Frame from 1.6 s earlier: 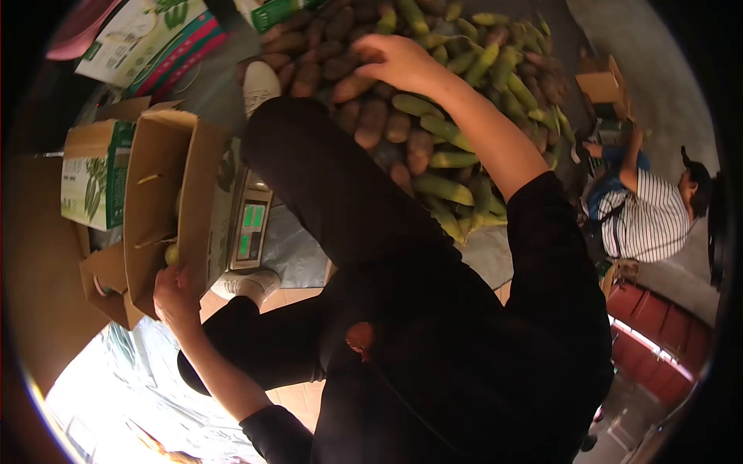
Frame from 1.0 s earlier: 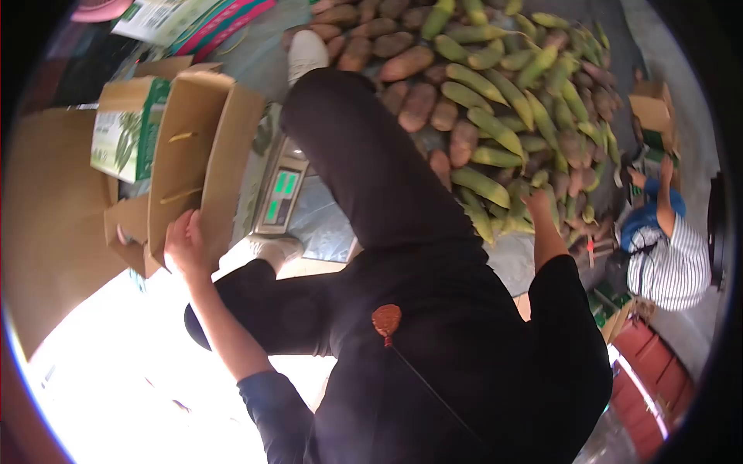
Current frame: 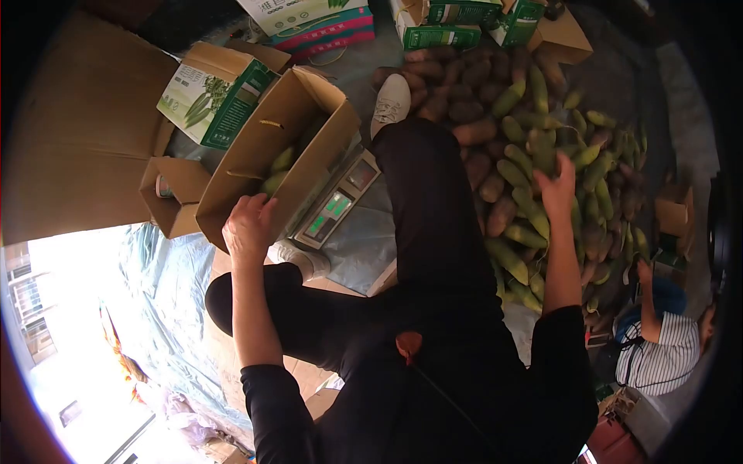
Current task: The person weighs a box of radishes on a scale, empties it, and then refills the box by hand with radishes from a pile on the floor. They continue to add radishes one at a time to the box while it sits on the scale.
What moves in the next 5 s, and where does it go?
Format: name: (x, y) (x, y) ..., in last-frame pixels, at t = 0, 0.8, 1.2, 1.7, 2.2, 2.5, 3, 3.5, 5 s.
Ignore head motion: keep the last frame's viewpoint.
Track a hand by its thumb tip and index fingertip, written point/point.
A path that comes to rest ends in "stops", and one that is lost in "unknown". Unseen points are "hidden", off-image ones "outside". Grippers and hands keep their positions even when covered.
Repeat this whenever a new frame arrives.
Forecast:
green radish: (542, 153) (288, 115) hidden hidden hidden hidden hidden hidden hidden
green radish with a thin root: (529, 209) (529, 209) (529, 209) (529, 209) (533, 212) (530, 215) (537, 120) (297, 78) hidden
right hand: (541, 172)/(559, 151) (279, 125)/(304, 108) (433, 103)/(435, 88) (534, 202)/(538, 197) (528, 209)/(533, 196) (522, 214)/(528, 194) (525, 127)/(551, 104) (320, 37)/outside (515, 213)/(516, 213)

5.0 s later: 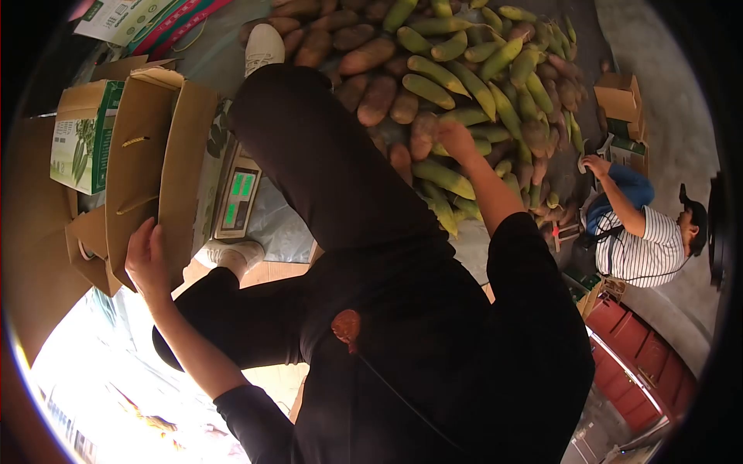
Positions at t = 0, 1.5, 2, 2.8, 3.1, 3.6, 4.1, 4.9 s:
cardboard gift box with rope handles: (160, 176) (160, 176) (160, 176) (128, 218) (112, 282) (208, 380) (270, 391) (277, 400)
green radish with a thin root: hidden (159, 147) (159, 147) (137, 156) (112, 226) (202, 350) (279, 373) hidden
left hand: (156, 227)/(150, 218) (116, 256)/(96, 255) (114, 294)/(116, 303) (139, 284)/(145, 290) (142, 323)/(150, 326) (250, 402)/(255, 403) (284, 417)/(283, 416) (270, 317)/(261, 316)
right hand: (437, 129)/(439, 128) (395, 121)/(399, 105) (160, 57)/(177, 41) (128, 99)/(136, 82) (82, 177)/(88, 163) (176, 340)/(177, 334) (229, 381)/(224, 371) (124, 289)/(126, 275)

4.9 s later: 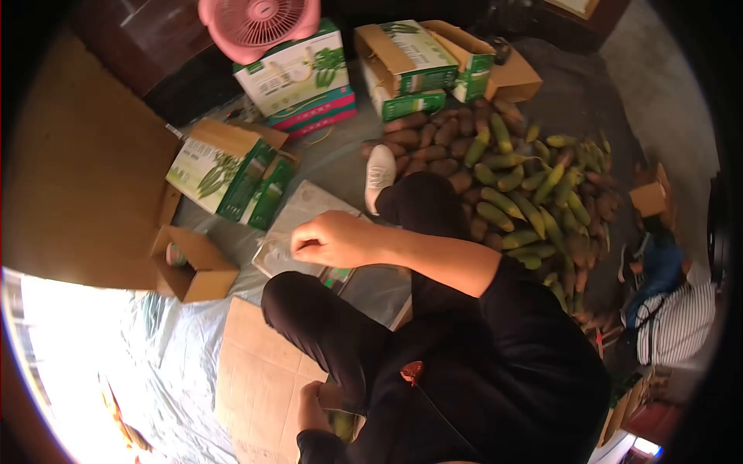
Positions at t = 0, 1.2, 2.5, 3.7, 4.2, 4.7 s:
cardboard gift box with a torn edge: (404, 56) (404, 56) (407, 58) (371, 132) (325, 172) (288, 180)
left hand: (328, 384)/(319, 383) (262, 278)/(257, 264) (324, 240)/(319, 227) (295, 248)/(268, 216) (323, 260)/(312, 231) (298, 253)/(296, 242)
right hand: (299, 259)/(300, 254) (418, 138)/(416, 139) (405, 87)/(407, 87) (421, 73)/(415, 69) (287, 95)/(289, 94) (260, 94)/(257, 94)

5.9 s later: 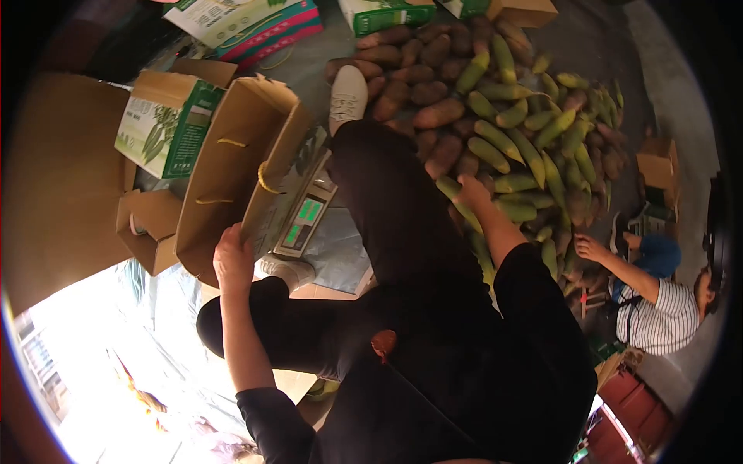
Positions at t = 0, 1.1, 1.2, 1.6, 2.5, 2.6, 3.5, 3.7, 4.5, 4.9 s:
thick green radish: (461, 202) (277, 78) (227, 109) (224, 228) hidden hidden hidden hidden hidden hidden
tapered green radish: hidden hidden hidden hidden (471, 255) (471, 255) (460, 254) (478, 264) (249, 116) (233, 198)
left hand: (248, 240)/(243, 223) (240, 244)/(240, 232) stops
right hand: (455, 196)/(460, 180) (318, 101)/(290, 51) (273, 120)/(236, 77) (230, 219)/(225, 215) (440, 142)/(434, 129) (463, 185)/(461, 179) (460, 258)/(460, 248) (459, 255)/(461, 247) (353, 98)/(334, 57) (250, 156)/(243, 155)

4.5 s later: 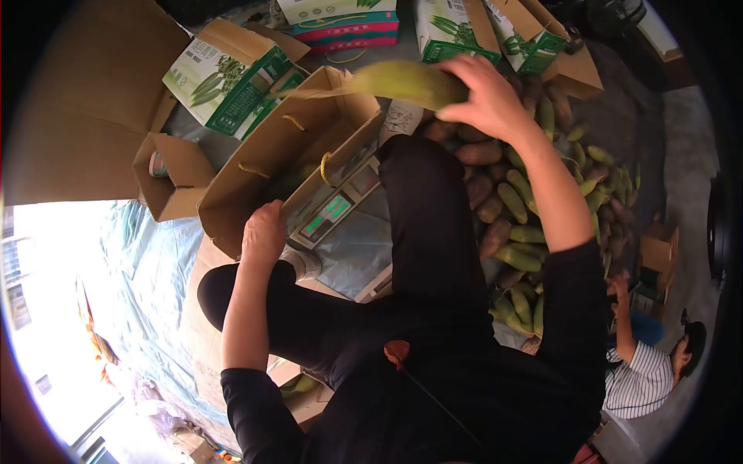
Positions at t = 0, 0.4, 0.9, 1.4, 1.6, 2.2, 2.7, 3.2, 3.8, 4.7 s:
tapered green radish: (406, 84) (301, 160) hidden hidden hidden hidden hidden hidden hidden hidden
large green radish: (489, 294) (489, 294) (489, 294) (489, 294) (485, 295) (491, 304) (501, 186) (270, 39) (307, 128) hidden
right hand: (446, 111)/(443, 72) (319, 131)/(312, 127) (432, 121)/(429, 102) (485, 271)/(490, 270) (477, 297)/(487, 288) (481, 300)/(490, 289) (502, 215)/(511, 187) (326, 96)/(323, 35) (280, 140)/(307, 132) (513, 222)/(518, 219)

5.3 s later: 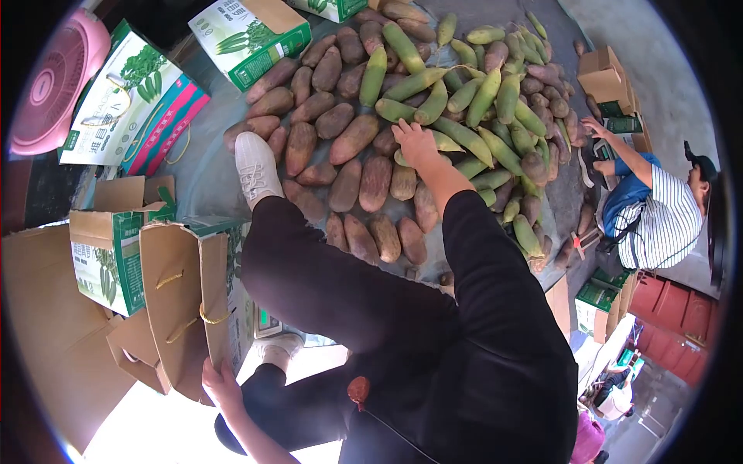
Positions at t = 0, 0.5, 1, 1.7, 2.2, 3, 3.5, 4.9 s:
curved green radish: (435, 140) (430, 142) (415, 124) hidden hidden hidden hidden hidden
long pale green radish: hidden hidden hidden hidden hidden (502, 242) (503, 245) (159, 305)
left hand: (222, 362)/(218, 360) (222, 363)/(218, 358) (221, 368)/(215, 358) (222, 362)/(212, 350) (223, 363)/(216, 355) (221, 362)/(212, 351) (223, 364)/(216, 353) (224, 381)/(224, 383)
right hand: (408, 144)/(398, 126) (414, 143)/(410, 135) (412, 138)/(422, 105) (156, 389)/(145, 387) (261, 258)/(241, 227) (508, 261)/(510, 260) (518, 250)/(516, 250) (103, 299)/(112, 286)

